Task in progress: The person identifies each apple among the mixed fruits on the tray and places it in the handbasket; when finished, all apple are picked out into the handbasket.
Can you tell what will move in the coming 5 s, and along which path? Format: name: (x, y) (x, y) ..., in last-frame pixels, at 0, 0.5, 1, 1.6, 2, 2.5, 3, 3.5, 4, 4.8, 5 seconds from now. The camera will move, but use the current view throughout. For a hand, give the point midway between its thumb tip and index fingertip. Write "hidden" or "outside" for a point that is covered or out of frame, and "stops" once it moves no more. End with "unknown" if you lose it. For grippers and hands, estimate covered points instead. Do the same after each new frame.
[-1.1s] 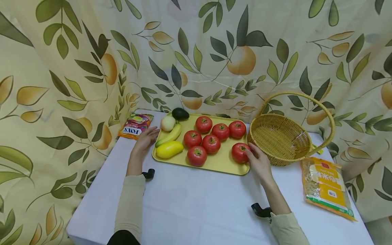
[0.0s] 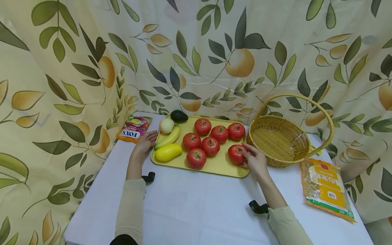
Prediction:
red apple: (237, 154) (238, 153) (240, 149) (246, 143) (252, 138) (257, 134) (261, 130) stops
right hand: (249, 147) (251, 145) (253, 142) (259, 135) (264, 130) (269, 126) (274, 123) (276, 120) (276, 120) (276, 122) (277, 123)

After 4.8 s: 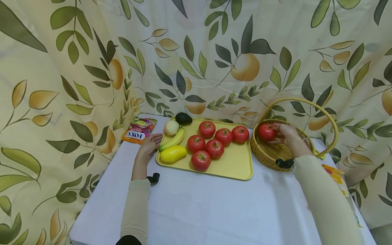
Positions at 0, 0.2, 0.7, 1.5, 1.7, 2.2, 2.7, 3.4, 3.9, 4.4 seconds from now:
right hand: (280, 126) (281, 126) (281, 128) (283, 123) (281, 121) (270, 120) (259, 124) (242, 132) (231, 140) (224, 146)

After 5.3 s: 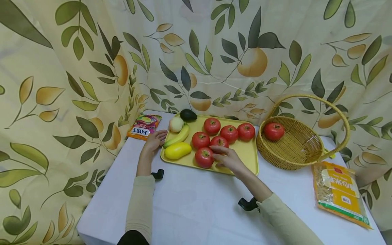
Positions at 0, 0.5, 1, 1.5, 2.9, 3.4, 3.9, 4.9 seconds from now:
red apple: (205, 157) (204, 157) (203, 157) (206, 156) (230, 143) (245, 139) (259, 135) (274, 134)
right hand: (218, 151) (213, 149) (212, 149) (215, 148) (242, 135) (258, 131) (272, 128) (287, 128)

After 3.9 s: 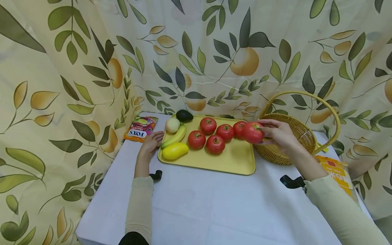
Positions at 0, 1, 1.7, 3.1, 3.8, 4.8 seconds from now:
red apple: (254, 133) (268, 131) (265, 133) stops
right hand: (265, 125) (281, 125) (278, 129) (273, 120) (254, 121) (233, 133)

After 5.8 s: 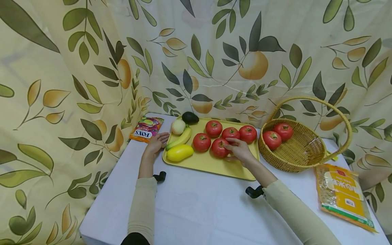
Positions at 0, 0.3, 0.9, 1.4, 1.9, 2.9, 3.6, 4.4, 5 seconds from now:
red apple: (220, 148) (221, 148) (221, 148) (224, 144) (229, 141) (242, 135) (252, 133) (269, 133) (279, 137)
right hand: (232, 142) (232, 142) (233, 142) (236, 139) (240, 136) (254, 129) (266, 128) (281, 130) (290, 132)

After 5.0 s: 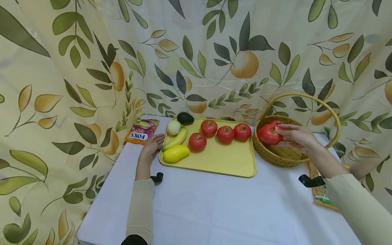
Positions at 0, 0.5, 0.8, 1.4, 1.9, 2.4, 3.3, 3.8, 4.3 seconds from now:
red apple: (271, 133) (274, 140) (274, 141) (272, 141) (268, 139) (267, 139) stops
right hand: (282, 129) (284, 134) (284, 135) (283, 136) (276, 137) (280, 136) (278, 128) (257, 127) (237, 130)

